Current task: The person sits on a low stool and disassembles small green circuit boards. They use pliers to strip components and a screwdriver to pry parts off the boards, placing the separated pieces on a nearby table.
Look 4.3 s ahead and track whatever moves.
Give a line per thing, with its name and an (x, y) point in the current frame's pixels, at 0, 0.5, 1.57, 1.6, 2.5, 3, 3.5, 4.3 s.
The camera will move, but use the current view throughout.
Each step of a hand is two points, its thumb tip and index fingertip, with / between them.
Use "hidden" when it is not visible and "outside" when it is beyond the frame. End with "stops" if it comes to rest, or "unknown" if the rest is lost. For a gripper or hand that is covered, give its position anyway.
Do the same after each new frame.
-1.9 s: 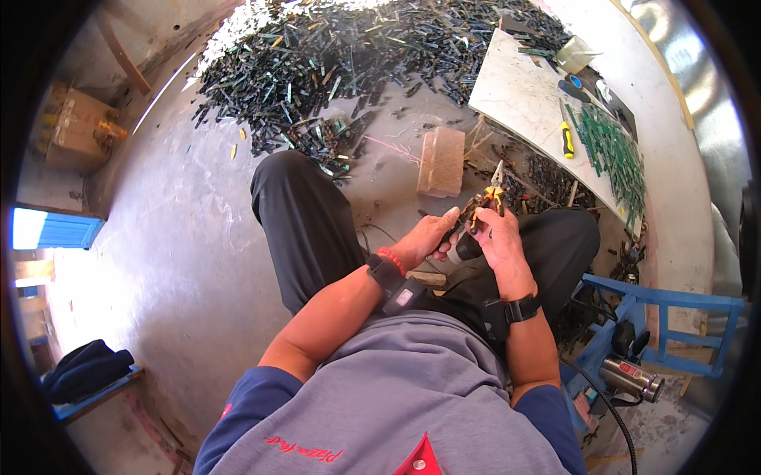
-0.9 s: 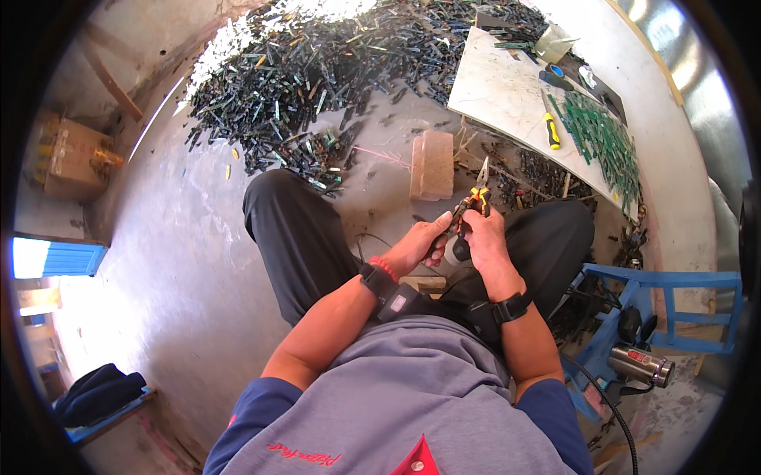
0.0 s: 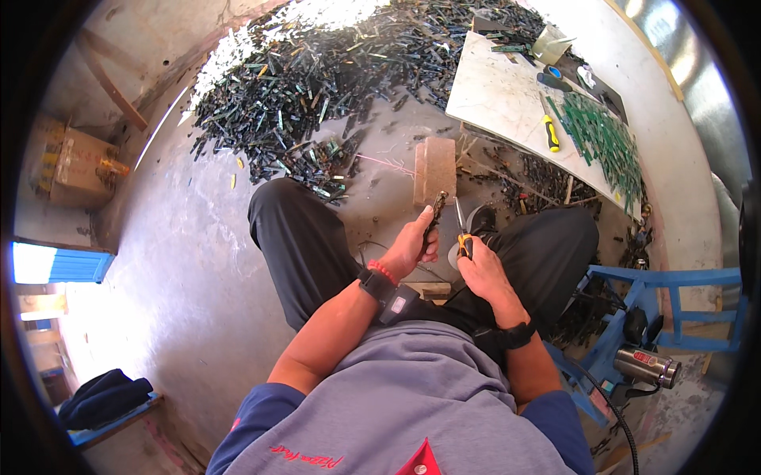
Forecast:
orange and black needle-nose pliers: (464, 237) (462, 236) (459, 239) (459, 239) (454, 235) (461, 231) (481, 230) (451, 230)
narrow green circuit board: (434, 218) (436, 218) (437, 219) (437, 219) (437, 210) (431, 221) (410, 197) (430, 208)
left hand: (427, 206)/(427, 239) (430, 209)/(425, 246) (432, 208)/(427, 245) (432, 208)/(427, 245) (436, 212)/(430, 251) (430, 211)/(429, 249) (401, 186)/(402, 221) (424, 203)/(417, 241)
right hand: (464, 256)/(468, 245) (461, 259)/(450, 245) (460, 256)/(466, 250) (459, 256)/(466, 251) (450, 256)/(459, 249) (465, 251)/(475, 236) (487, 251)/(483, 235) (450, 250)/(452, 244)

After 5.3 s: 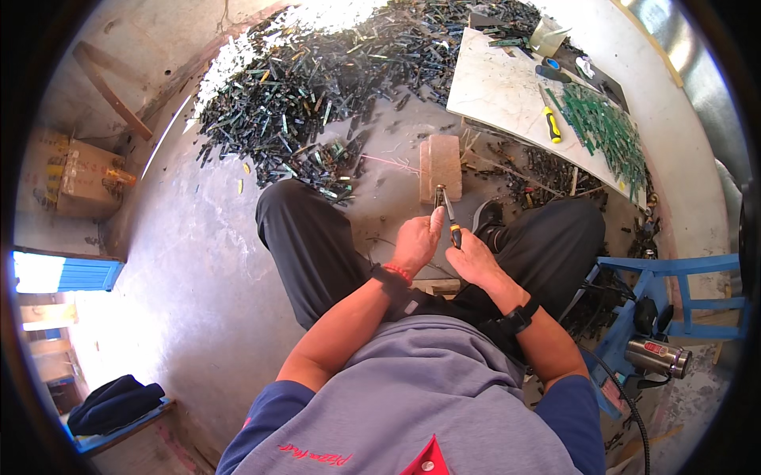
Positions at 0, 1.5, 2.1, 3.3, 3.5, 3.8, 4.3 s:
orange and black needle-nose pliers: (454, 227) (479, 204) (487, 191) (488, 190) (488, 190) (483, 192) (477, 179)
narrow green circuit board: (438, 203) (429, 210) (451, 221) (445, 226) (446, 226) (443, 229) (435, 234)
left hand: (441, 209)/(431, 237) (420, 198)/(422, 233) (446, 214)/(436, 248) (438, 208)/(440, 239) (428, 203)/(438, 239) (432, 206)/(451, 232) (436, 205)/(441, 239)
right hand: (453, 249)/(459, 243) (467, 214)/(464, 214) (470, 198)/(469, 198) (470, 200)/(469, 192) (470, 200)/(468, 192) (467, 203)/(464, 194) (471, 187)/(466, 190)

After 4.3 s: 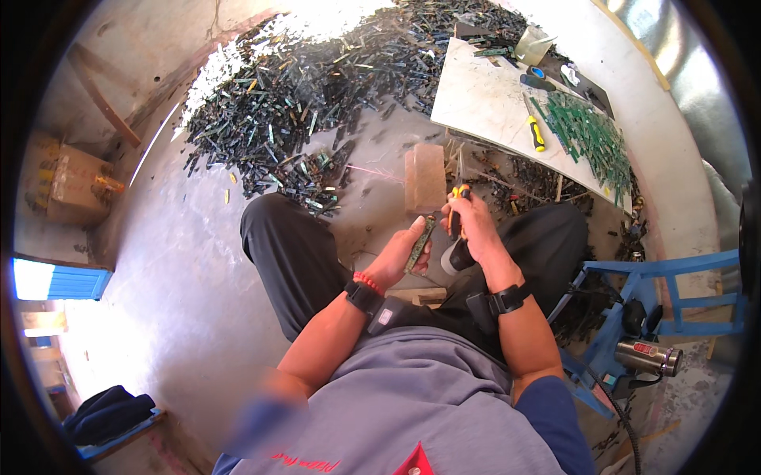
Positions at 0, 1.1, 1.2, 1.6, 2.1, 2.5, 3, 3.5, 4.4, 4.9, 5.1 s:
orange and black needle-nose pliers: (460, 190) (508, 116) stops
narrow green circuit board: (420, 245) (408, 233) (408, 235) (415, 233) (446, 228) (443, 226) (439, 225) (441, 225) (436, 234) (433, 226) (431, 226)
left hand: (420, 216)/(425, 250) (400, 209)/(416, 237) (400, 209)/(416, 238) (406, 211)/(421, 237) (419, 217)/(423, 243) (430, 226)/(431, 254) (425, 224)/(425, 252) (428, 224)/(426, 255) (424, 226)/(422, 256) (419, 220)/(421, 251) (417, 218)/(420, 251)
right hand: (455, 198)/(450, 201) (434, 224)/(437, 233) (423, 254)/(422, 264) (421, 251)/(420, 251) (475, 223)/(466, 227) (467, 214)/(457, 211) (459, 214)/(452, 209) (460, 214)/(452, 210) (460, 217)/(454, 213) (450, 209)/(447, 208) (448, 210)/(443, 207)

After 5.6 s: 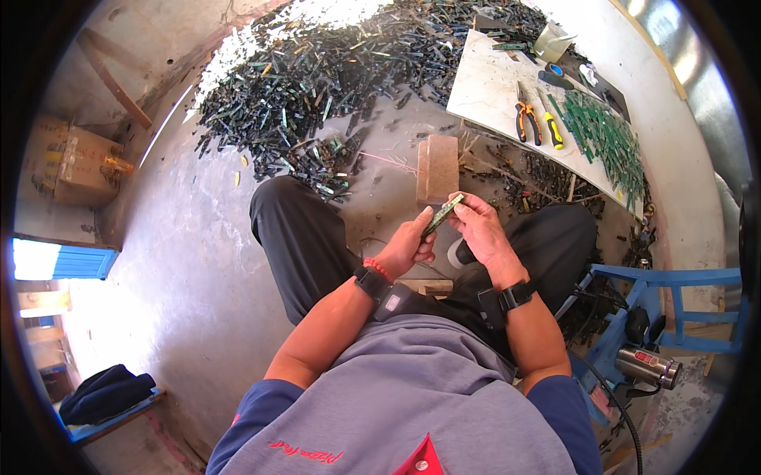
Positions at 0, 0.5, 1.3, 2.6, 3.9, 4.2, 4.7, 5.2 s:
narrow green circuit board: (441, 215) (440, 219) (440, 211) (425, 221) (424, 220) (422, 218) (423, 218) (428, 223)
yellow-handled screwdriver: (552, 123) (552, 123) (552, 123) (552, 123) (479, 276) (476, 274) (473, 273) (467, 271)
left hand: (427, 207)/(425, 240) (427, 209)/(428, 242) (411, 194)/(423, 215) (402, 185)/(423, 212) (403, 185)/(423, 209) (398, 185)/(419, 209) (397, 184)/(417, 209) (403, 185)/(424, 213)
right hand: (458, 205)/(451, 197) (461, 208)/(455, 204) (454, 215)/(456, 212) (505, 192)/(506, 187) (491, 285)/(488, 277) (483, 281)/(485, 272) (479, 283)/(484, 269) (471, 281)/(479, 267)

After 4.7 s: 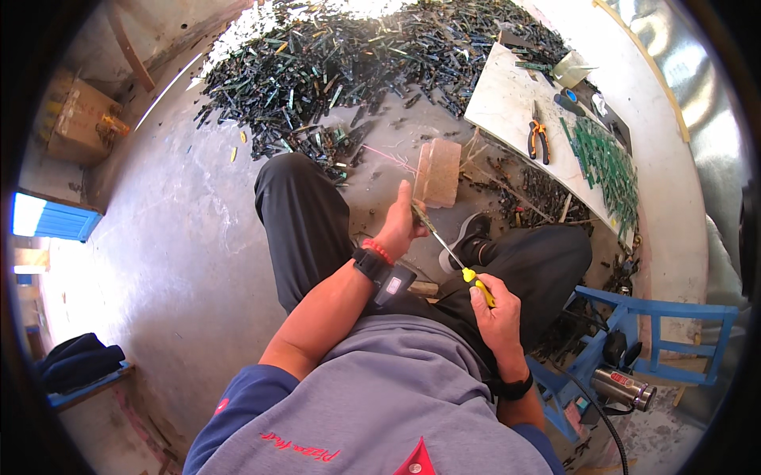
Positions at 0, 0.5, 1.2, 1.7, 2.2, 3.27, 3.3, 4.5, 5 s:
yellow-handled screwdriver: (473, 279) (467, 276) (460, 265) (452, 269) (448, 258) (459, 247) (459, 248) (467, 252) (465, 256)
left hand: (402, 182)/(419, 209) (409, 183)/(425, 214) (410, 183)/(426, 216) (408, 182)/(423, 215) (414, 184)/(427, 217) (417, 186)/(430, 219) (417, 187)/(429, 218) (423, 191)/(428, 229) (425, 195)/(425, 235)
right hand: (475, 290)/(481, 277) (467, 286)/(476, 274) (466, 273)/(462, 272) (451, 277)/(458, 258) (460, 259)/(447, 256) (468, 252)/(458, 248) (467, 252)/(458, 247) (468, 259)/(469, 240) (464, 264)/(467, 245)

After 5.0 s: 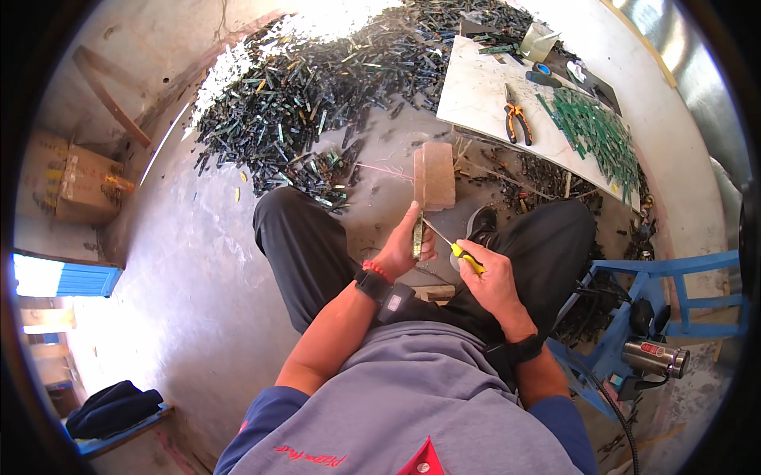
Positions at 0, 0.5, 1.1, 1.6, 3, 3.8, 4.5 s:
narrow green circuit board: (417, 236) (421, 240) (421, 241) (437, 239) (429, 234) (422, 228) (425, 226)
yellow-handled screwdriver: (461, 253) (468, 245) (462, 255) (457, 250) (471, 207) (466, 253) (464, 249)
left hand: (415, 201)/(422, 240) (422, 204)/(424, 243) (413, 203)/(427, 237) (433, 217)/(442, 242) (428, 215)/(435, 247) (420, 208)/(429, 237) (420, 208)/(427, 237)
right hand: (463, 261)/(463, 242) (474, 248)/(468, 237) (464, 263)/(464, 243) (461, 258)/(462, 241) (463, 211)/(461, 219) (471, 260)/(470, 249) (475, 251)/(462, 251)

